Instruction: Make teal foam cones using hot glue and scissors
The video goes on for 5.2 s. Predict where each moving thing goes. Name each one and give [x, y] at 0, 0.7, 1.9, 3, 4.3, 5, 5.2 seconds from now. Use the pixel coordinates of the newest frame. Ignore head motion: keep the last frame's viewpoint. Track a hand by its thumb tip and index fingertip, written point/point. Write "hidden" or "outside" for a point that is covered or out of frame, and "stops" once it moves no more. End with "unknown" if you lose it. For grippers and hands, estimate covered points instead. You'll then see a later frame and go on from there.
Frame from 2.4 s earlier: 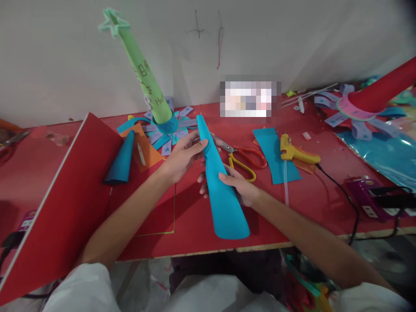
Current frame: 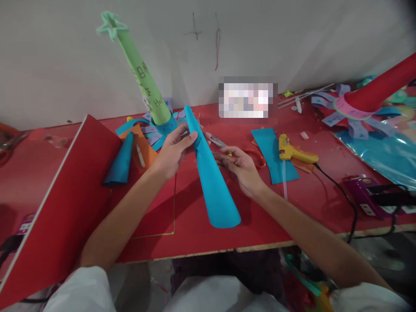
long teal foam cone: [209, 172] [206, 169] [216, 169] [209, 162] [215, 168] [213, 162] [210, 160]
left hand: [199, 131]/[200, 130] [197, 131]/[194, 134] [212, 148]/[212, 138] [206, 136]/[203, 140] [210, 141]/[210, 141] [208, 140]/[207, 138] [206, 138]/[205, 136]
right hand: [222, 159]/[222, 152] [209, 175]/[206, 167] [219, 165]/[207, 164] [219, 172]/[208, 154] [219, 166]/[209, 156] [222, 162]/[209, 158] [220, 163]/[207, 159]

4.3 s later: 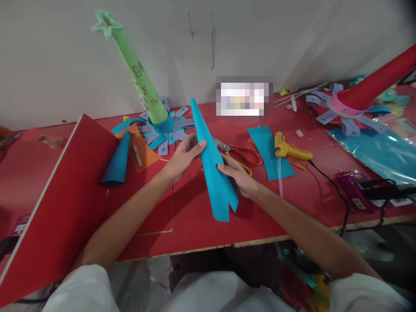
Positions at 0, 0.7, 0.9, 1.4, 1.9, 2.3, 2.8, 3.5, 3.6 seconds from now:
long teal foam cone: [212, 164] [210, 158] [207, 156] [202, 152] [194, 147] [193, 148] [199, 154] [204, 154] [204, 155]
left hand: [207, 137]/[207, 137] [205, 136]/[204, 134] [203, 134]/[201, 132] [200, 131]/[198, 132] [195, 127]/[193, 130] [194, 127]/[193, 130] [199, 132]/[198, 135] [202, 133]/[204, 137] [202, 134]/[203, 138]
right hand: [216, 161]/[206, 152] [218, 158]/[206, 154] [217, 159]/[204, 155] [211, 162]/[203, 158] [218, 152]/[217, 156] [224, 149]/[222, 152] [200, 172]/[203, 146] [206, 171]/[204, 150] [206, 171]/[204, 151]

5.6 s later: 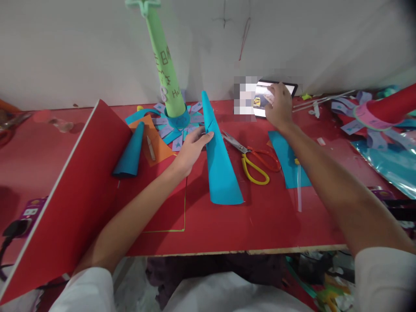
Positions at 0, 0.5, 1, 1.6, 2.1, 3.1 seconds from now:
long teal foam cone: [217, 152] [218, 152] [223, 155] [229, 173] [230, 178] [229, 164]
left hand: [215, 132]/[216, 133] [216, 132]/[217, 132] [223, 139]/[223, 137] [220, 130]/[227, 134] [236, 143]/[228, 144] [231, 140]/[228, 141]

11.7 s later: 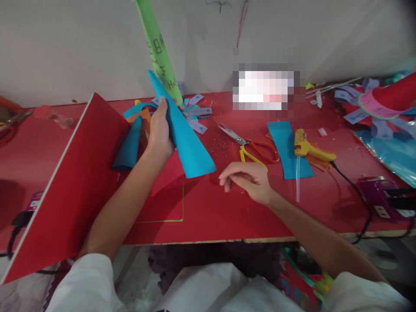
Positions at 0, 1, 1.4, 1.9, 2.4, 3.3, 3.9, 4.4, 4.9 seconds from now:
long teal foam cone: [181, 131] [219, 152] [220, 151] [222, 151] [222, 152] [222, 152] [220, 154] [220, 154] [222, 151]
left hand: [167, 95]/[178, 102] [226, 153]/[223, 156] [228, 153]/[231, 146] [229, 153]/[234, 145] [227, 151]/[232, 149] [226, 151]/[235, 148] [229, 152]/[234, 148] [228, 152]/[234, 149] [209, 139]/[210, 136]
right hand: [230, 173]/[220, 177] [240, 148]/[240, 137] [241, 148]/[241, 140] [240, 149]/[241, 142] [239, 150]/[240, 144] [241, 149]/[241, 143] [239, 152]/[242, 143] [238, 151]/[237, 142] [244, 143]/[247, 135]

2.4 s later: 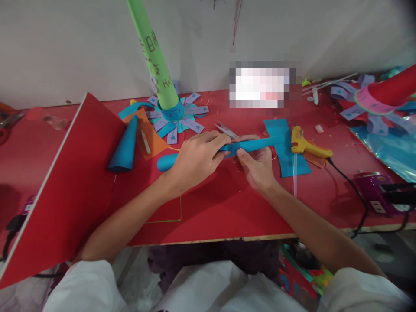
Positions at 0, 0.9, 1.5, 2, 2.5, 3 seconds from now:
left hand: [224, 150]/[229, 148] [222, 150]/[231, 147] [225, 151]/[230, 147] [224, 151]/[230, 148] [205, 139]/[205, 136] [173, 141]/[165, 157]
right hand: [236, 149]/[236, 143] [237, 148]/[237, 142] [235, 151]/[238, 142] [234, 150]/[234, 141] [240, 142]/[243, 134] [250, 136]/[253, 129]

